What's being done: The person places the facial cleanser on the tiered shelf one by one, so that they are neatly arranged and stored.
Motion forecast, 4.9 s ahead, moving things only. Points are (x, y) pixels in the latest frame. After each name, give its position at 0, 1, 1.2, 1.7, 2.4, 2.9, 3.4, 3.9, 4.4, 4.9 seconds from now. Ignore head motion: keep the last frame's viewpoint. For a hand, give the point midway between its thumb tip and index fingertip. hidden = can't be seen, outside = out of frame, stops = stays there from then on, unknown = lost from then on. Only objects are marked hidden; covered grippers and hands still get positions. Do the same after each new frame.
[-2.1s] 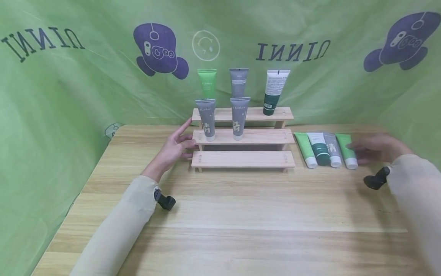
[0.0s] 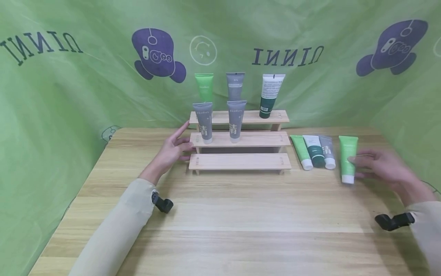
light green cleanser tube: (348, 159) (319, 158) (310, 155) (295, 145) (278, 125) (273, 118) stops
right hand: (355, 157) (324, 159) (315, 157) (297, 146) (282, 126) (276, 119) (276, 120) (275, 122) (275, 122) (283, 126)

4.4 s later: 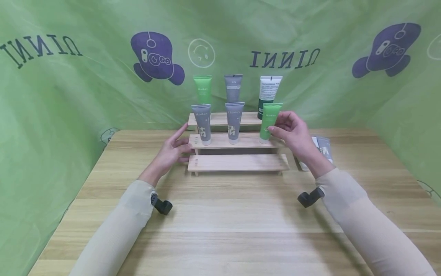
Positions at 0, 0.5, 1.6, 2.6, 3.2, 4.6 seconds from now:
right hand: (273, 123) (280, 127) (315, 166) (349, 163) (341, 150) (325, 149)

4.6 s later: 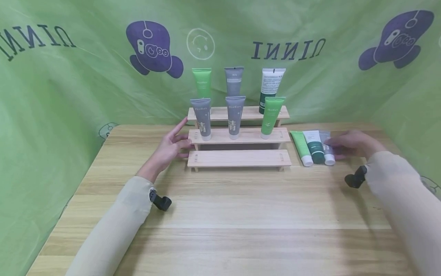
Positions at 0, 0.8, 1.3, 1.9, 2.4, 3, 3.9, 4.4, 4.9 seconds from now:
gray cleanser tube: (327, 147) (328, 148) (331, 149) (334, 153) (324, 158) (295, 170) (252, 161) (228, 148) (214, 143)
right hand: (328, 145) (330, 146) (333, 147) (340, 148) (328, 154) (299, 167) (255, 159) (231, 146) (217, 141)

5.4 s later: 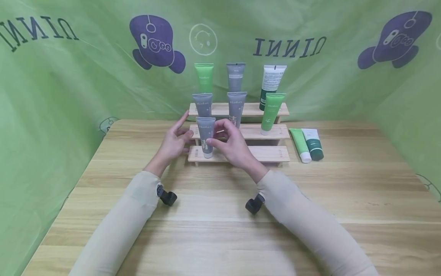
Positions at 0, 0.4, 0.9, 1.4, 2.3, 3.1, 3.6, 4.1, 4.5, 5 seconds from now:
right hand: (209, 135) (209, 135) (208, 135) (208, 136) (215, 140) (245, 160) (277, 178) (313, 188) (336, 180) (341, 157)

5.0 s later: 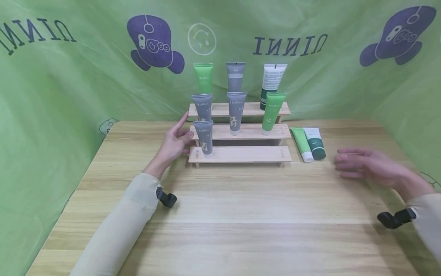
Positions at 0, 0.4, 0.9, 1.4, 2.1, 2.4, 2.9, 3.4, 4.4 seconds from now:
white and dark green cleanser tube: (315, 143) (315, 143) (315, 143) (315, 143) (314, 143) (314, 142) (315, 143) (319, 144) (317, 158)
right hand: (343, 157) (337, 141) (326, 134) (321, 137) (317, 140) (316, 140) (319, 141) (324, 142) (324, 154)

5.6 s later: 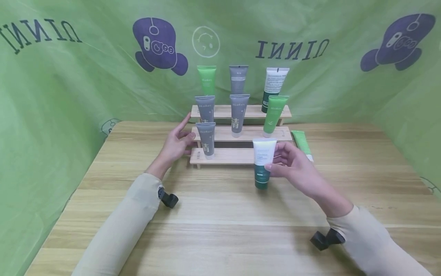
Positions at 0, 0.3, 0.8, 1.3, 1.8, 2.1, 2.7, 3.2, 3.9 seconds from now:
white and dark green cleanser tube: (263, 163) (251, 152) (239, 143) stops
right hand: (269, 160) (257, 150) (246, 141) (243, 140) (244, 142) (248, 146) (263, 162) (285, 176) (322, 176)

